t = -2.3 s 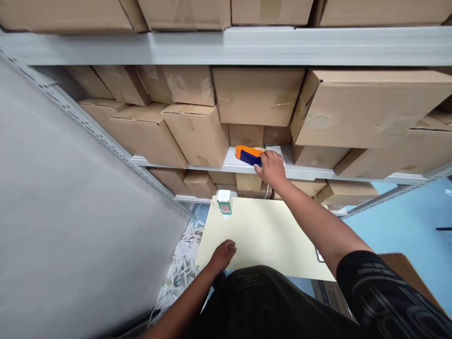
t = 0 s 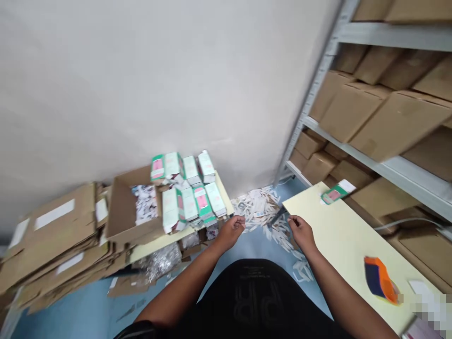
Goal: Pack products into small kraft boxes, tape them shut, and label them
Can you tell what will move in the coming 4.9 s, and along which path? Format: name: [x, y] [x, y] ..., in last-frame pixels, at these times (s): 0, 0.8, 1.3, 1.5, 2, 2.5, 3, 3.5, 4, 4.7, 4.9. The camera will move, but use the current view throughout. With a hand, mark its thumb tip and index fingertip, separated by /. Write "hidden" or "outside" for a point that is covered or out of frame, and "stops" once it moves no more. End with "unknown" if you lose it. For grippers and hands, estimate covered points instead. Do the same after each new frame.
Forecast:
small kraft box with white labels: [53, 226] [53, 226] [39, 237] [38, 240] [6, 261] [53, 221] [269, 201] [341, 200] [356, 201] [369, 213] [368, 215]
left hand: [245, 226]/[246, 222] [136, 237]/[137, 234] [48, 261]/[63, 259] [57, 255]/[62, 256] [12, 284]/[14, 284] outside/[23, 264] [233, 201]/[232, 192] [308, 190]/[309, 184] [332, 190]/[333, 191] [346, 201]/[348, 190] [346, 203]/[348, 189]
right hand: [289, 219]/[287, 218] [180, 205]/[183, 205] [156, 214]/[160, 213] [146, 225]/[153, 224] [128, 242]/[134, 241] [154, 200]/[163, 190] [312, 206]/[311, 201] [376, 227]/[361, 228] [409, 251]/[376, 231] [384, 237]/[387, 235] [378, 238]/[388, 235]

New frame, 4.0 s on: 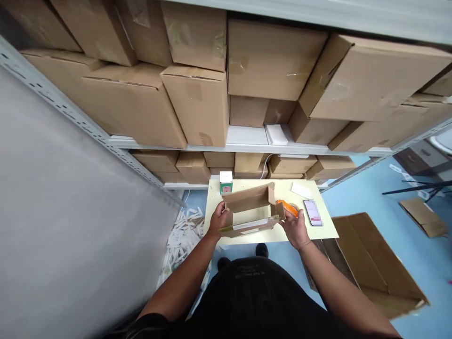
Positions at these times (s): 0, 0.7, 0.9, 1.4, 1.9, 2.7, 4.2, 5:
small kraft box with white labels: [251, 210] [265, 202] [266, 204] [265, 207] [267, 209] [261, 206] stops
left hand: [229, 208]/[230, 202] [245, 205]/[237, 191] [246, 205]/[237, 190] [242, 199]/[236, 187] [243, 204]/[247, 198] [250, 231]/[248, 203] [244, 203]/[247, 199] [248, 205]/[252, 202]
right hand: [298, 210]/[276, 206] [281, 203]/[279, 197] [280, 206]/[279, 196] [284, 209]/[280, 201] [284, 208]/[280, 203] [279, 202]/[280, 199] [291, 212]/[291, 211] [298, 196]/[302, 206]

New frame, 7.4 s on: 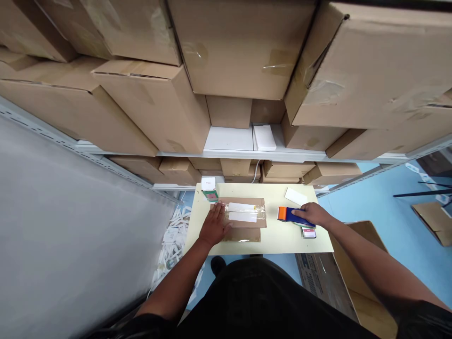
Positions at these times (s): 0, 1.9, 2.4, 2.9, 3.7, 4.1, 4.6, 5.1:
small kraft box with white labels: [242, 218] [251, 230] [253, 217] [250, 221] [247, 228] [254, 231] [243, 267] outside
left hand: [231, 223]/[225, 205] [224, 226]/[227, 229] [223, 219]/[230, 214] [227, 230]/[224, 224] [230, 235]/[229, 231] [235, 240]/[232, 236] [221, 308]/[215, 289] outside
right hand: [289, 211]/[302, 219] [279, 227]/[272, 232] [284, 217]/[274, 217] [274, 232]/[268, 224] [267, 231]/[275, 218] [278, 229]/[280, 224] [265, 242]/[261, 229] outside/[199, 333]

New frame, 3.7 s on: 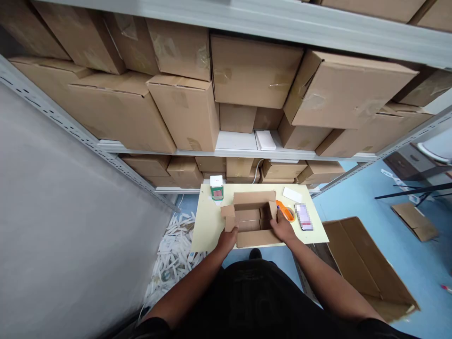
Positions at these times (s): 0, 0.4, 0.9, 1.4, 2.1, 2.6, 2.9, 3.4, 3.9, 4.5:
small kraft box with white labels: [253, 218] [259, 220] [253, 244] outside outside outside outside hidden hidden [242, 273]
left hand: [237, 226]/[235, 224] [243, 230]/[239, 227] [238, 280]/[229, 269] outside unknown
right hand: [271, 220]/[277, 210] [280, 218]/[282, 215] [270, 226]/[266, 218] [228, 338]/[219, 307] outside outside outside unknown

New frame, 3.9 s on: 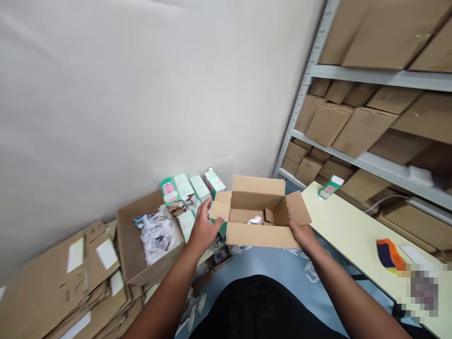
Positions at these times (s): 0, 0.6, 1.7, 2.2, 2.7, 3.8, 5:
small kraft box with white labels: [260, 213] [339, 213] [345, 202] [345, 202] [345, 202] [341, 202] [343, 199]
green and white product carton: [331, 187] [331, 187] [337, 177] [348, 159] [362, 187] [378, 164] [378, 164]
wad of crumpled white paper filler: [255, 220] [339, 215] [346, 202] [346, 202] hidden hidden hidden
left hand: [222, 215]/[217, 199] [316, 206]/[310, 203] [342, 179]/[335, 173] [336, 157]/[333, 155] [338, 190]/[334, 187] [319, 187]/[315, 187] [332, 185]/[331, 184]

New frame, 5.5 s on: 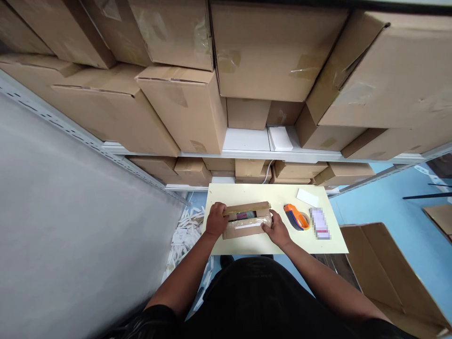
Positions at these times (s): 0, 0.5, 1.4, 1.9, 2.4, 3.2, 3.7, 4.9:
orange and blue tape dispenser: [296, 218] [296, 218] [295, 214] [279, 217] [247, 223] [248, 220] [253, 219] [249, 220]
left hand: [224, 216]/[227, 212] [226, 219]/[225, 211] [236, 225]/[240, 223] [238, 224]/[242, 222] [234, 217]/[236, 222] [208, 219]/[212, 221] [205, 209]/[209, 213] [212, 208]/[213, 212]
right hand: [264, 224]/[269, 211] [267, 216]/[268, 214] [292, 219]/[297, 219] [283, 218]/[283, 221] [251, 222]/[256, 225] [247, 218]/[257, 218] [254, 216]/[262, 219] [250, 215]/[260, 217]

